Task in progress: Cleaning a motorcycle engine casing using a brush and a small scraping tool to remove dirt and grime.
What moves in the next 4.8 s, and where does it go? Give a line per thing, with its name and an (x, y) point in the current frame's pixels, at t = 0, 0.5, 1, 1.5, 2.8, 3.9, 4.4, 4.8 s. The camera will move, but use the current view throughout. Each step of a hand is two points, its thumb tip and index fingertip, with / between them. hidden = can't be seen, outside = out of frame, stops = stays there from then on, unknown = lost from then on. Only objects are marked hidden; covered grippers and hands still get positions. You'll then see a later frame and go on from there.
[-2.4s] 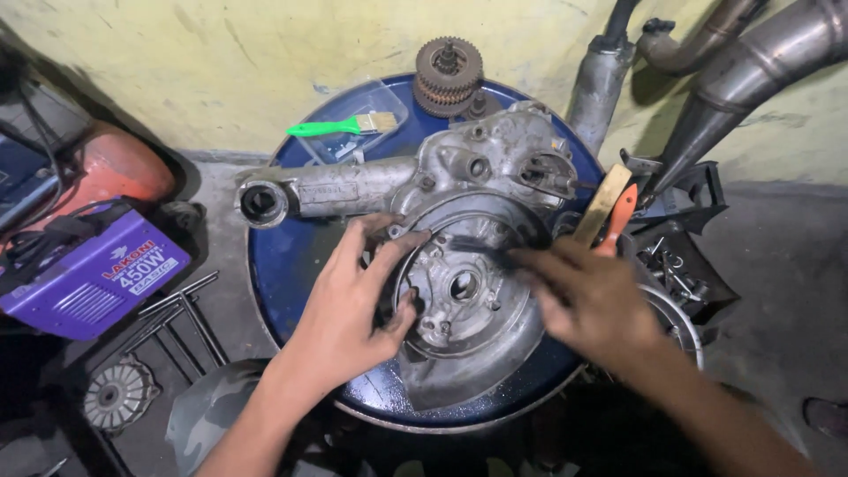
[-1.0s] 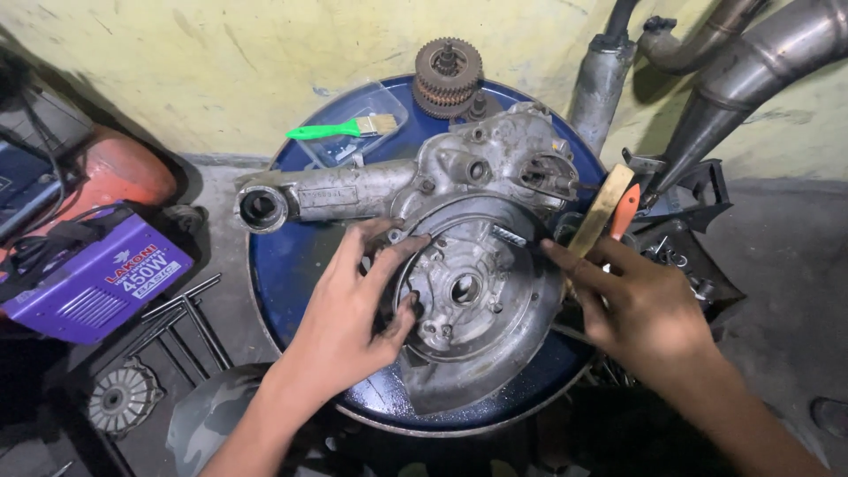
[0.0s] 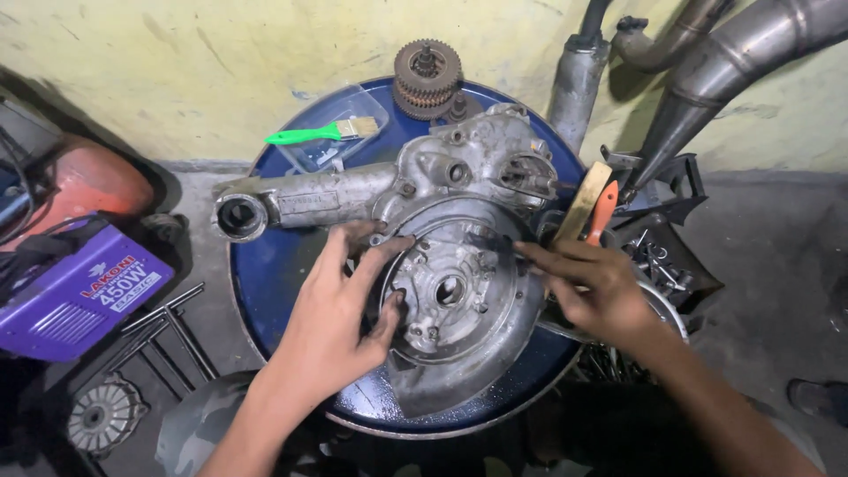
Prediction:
small black scrubbing brush: (510, 248) (519, 249) (518, 246) (526, 233) (494, 235) (486, 238) (496, 258) (503, 242)
right hand: (550, 271)/(522, 245) (550, 277)/(529, 248) (551, 270)/(533, 250) (549, 248)/(534, 236) (526, 256)/(504, 238) (534, 259)/(500, 233) (522, 297)/(499, 258) (528, 273)/(506, 244)

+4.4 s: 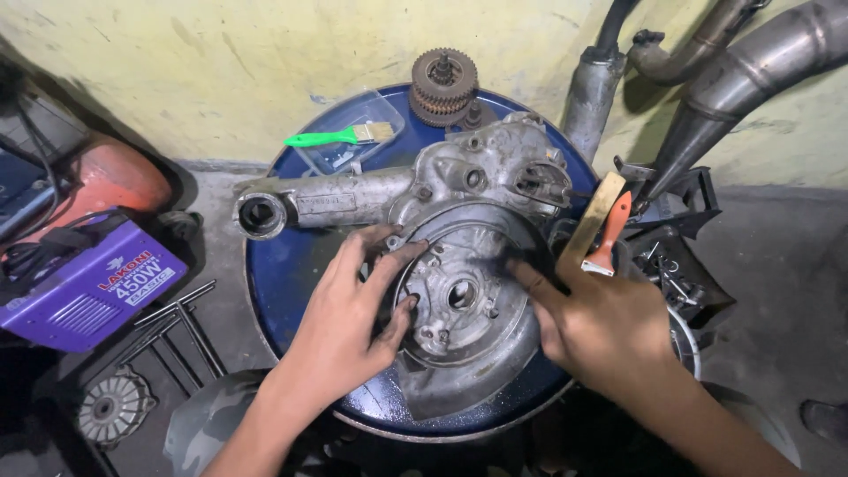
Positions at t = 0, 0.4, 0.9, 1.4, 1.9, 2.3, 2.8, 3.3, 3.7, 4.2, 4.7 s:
small black scrubbing brush: (510, 264) (518, 248) (525, 246) (499, 270) (514, 268) (509, 269) (510, 269) (502, 271) (511, 264) (492, 261) (497, 265)
right hand: (535, 302)/(514, 263) (543, 279)/(522, 249) (558, 281)/(535, 251) (533, 291)/(506, 264) (550, 286)/(523, 261) (548, 287)/(515, 270) (544, 286)/(524, 265) (529, 289)/(510, 270) (537, 281)/(519, 260) (521, 280)/(502, 263) (526, 287)/(505, 264)

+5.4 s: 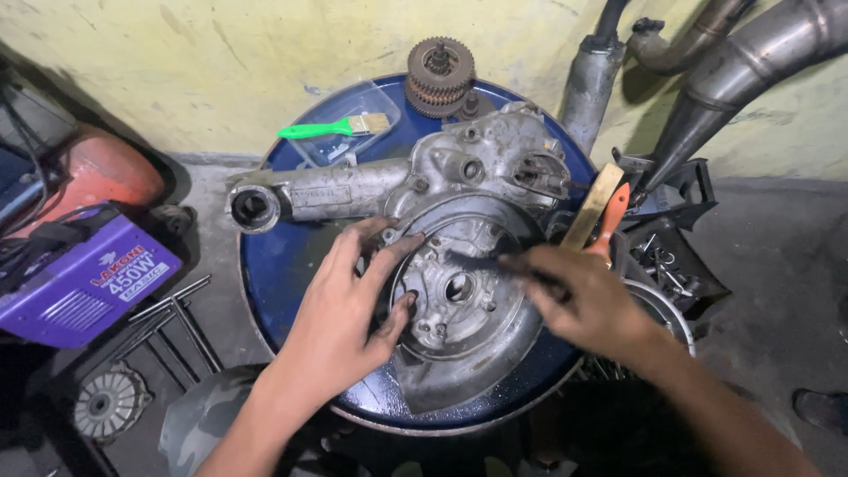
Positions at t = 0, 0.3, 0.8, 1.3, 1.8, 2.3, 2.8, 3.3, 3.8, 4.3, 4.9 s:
small black scrubbing brush: (496, 265) (506, 258) (491, 271) (505, 278) (526, 336) (483, 375) (447, 278) (454, 297) (451, 292) (451, 293) (448, 302)
left hand: (401, 295)/(416, 236) (400, 296)/(417, 237) (400, 296)/(417, 239) (398, 297)/(415, 239) (399, 296)/(416, 237) (406, 323)/(416, 238) (394, 308)/(412, 236) (392, 309)/(412, 237) (397, 307)/(413, 236) stops
right hand: (529, 279)/(510, 273) (534, 270)/(514, 252) (520, 290)/(506, 283) (530, 299)/(512, 277) (557, 341)/(530, 337) (511, 380)/(487, 372) (482, 313)/(455, 278) (495, 330)/(465, 295) (488, 329)/(461, 292) (490, 347)/(464, 295) (493, 387)/(462, 315)

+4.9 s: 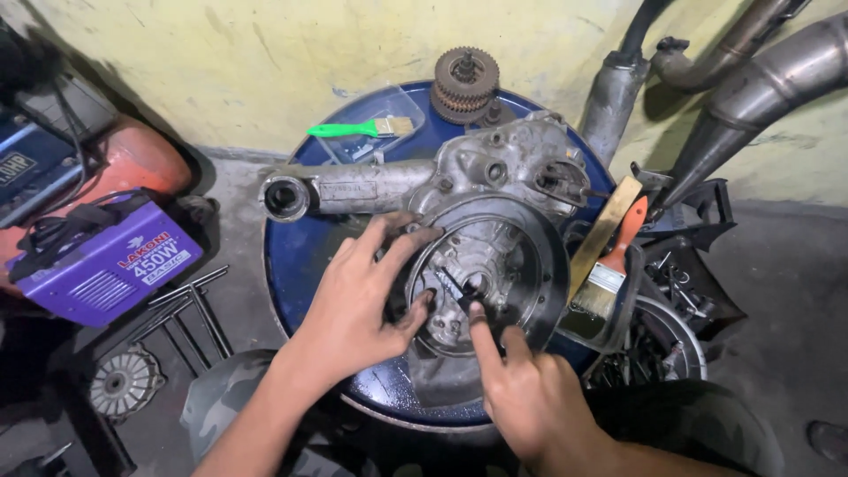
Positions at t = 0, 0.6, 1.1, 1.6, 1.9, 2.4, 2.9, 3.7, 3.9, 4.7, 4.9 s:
small black scrubbing brush: (464, 301) (462, 286) (528, 242) (497, 234) (470, 243) (483, 226) (457, 243) (469, 285) (504, 323) (503, 363) (482, 370)
left hand: (421, 296)/(436, 233) (421, 297)/(438, 239) (420, 298)/(437, 238) (420, 295)/(437, 237) (419, 298)/(434, 238) (419, 295)/(436, 238) (421, 296)/(436, 237) (420, 298)/(437, 237) (420, 296)/(437, 236) (412, 299)/(437, 238) (420, 313)/(438, 239)
right hand: (503, 387)/(477, 313) (493, 336)/(472, 290) (561, 269)/(544, 247) (549, 256)/(509, 243) (516, 265)/(480, 252) (530, 243)/(500, 221) (507, 277)/(471, 244) (514, 342)/(480, 287) (539, 336)/(512, 320) (521, 368)/(530, 380) (495, 380)/(475, 368)

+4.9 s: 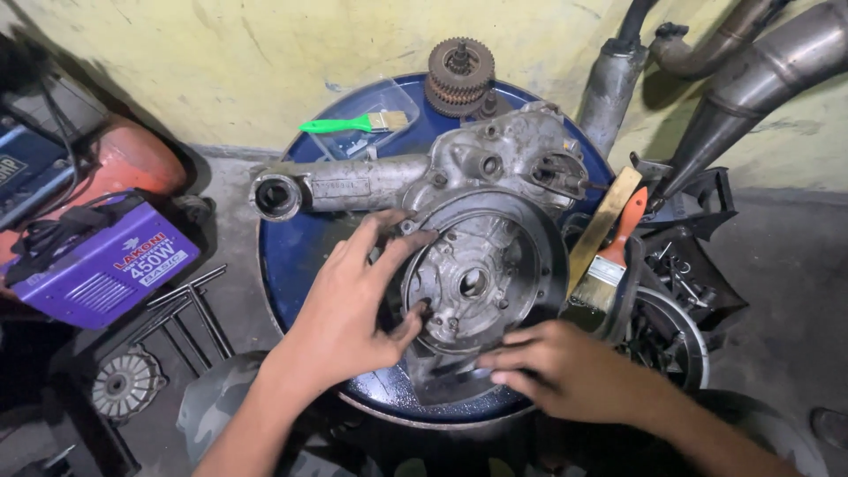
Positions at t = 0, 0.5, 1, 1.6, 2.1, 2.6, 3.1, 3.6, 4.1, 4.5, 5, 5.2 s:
small black scrubbing brush: (480, 367) (462, 277) (469, 308) (472, 303) (468, 285) (476, 287) (475, 275) (473, 292) (476, 310) (476, 282) (515, 240) (525, 234)
left hand: (415, 311)/(432, 236) (405, 296)/(433, 234) (419, 320)/(432, 234) (427, 325)/(431, 233) (427, 317)/(432, 232) (435, 313)/(432, 231) (434, 311)/(431, 232) (435, 315)/(432, 231) (436, 312)/(433, 232) stops
right hand: (493, 378)/(473, 365) (499, 307)/(469, 273) (508, 328)/(478, 301) (512, 316)/(479, 301) (515, 290)/(483, 273) (510, 299)/(493, 281) (507, 286)/(492, 269) (505, 305)/(486, 293) (496, 319)/(481, 306) (507, 292)/(487, 273) (544, 253)/(535, 235) (554, 249)/(546, 229)

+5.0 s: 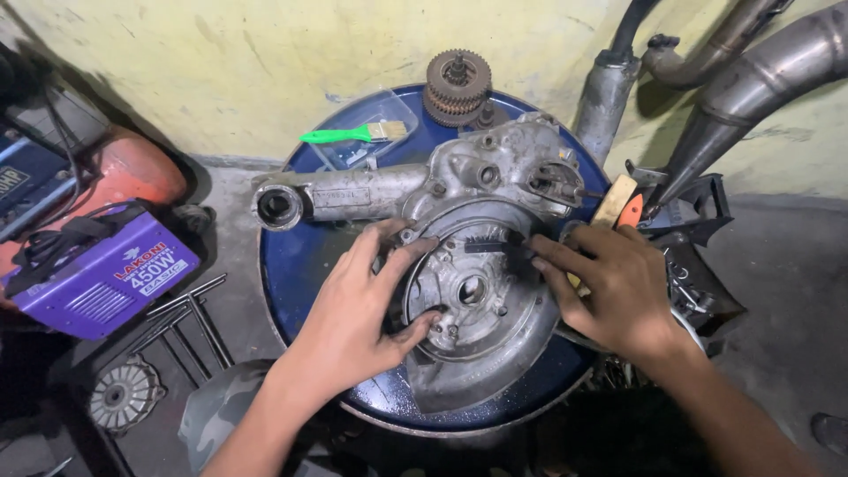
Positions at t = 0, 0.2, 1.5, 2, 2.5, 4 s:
small black scrubbing brush: (513, 248) (522, 242) (500, 373) (535, 339) (464, 384) (523, 261)
left hand: (433, 314)/(429, 241) (432, 315)/(430, 241) (427, 311)/(430, 248) (428, 310)/(431, 248) (415, 285)/(431, 249) (451, 308)/(442, 235)
right hand: (541, 260)/(532, 243) (551, 256)/(543, 236) (519, 372)/(512, 366) (561, 349)/(542, 339) (480, 397)/(468, 375) (558, 276)/(533, 258)

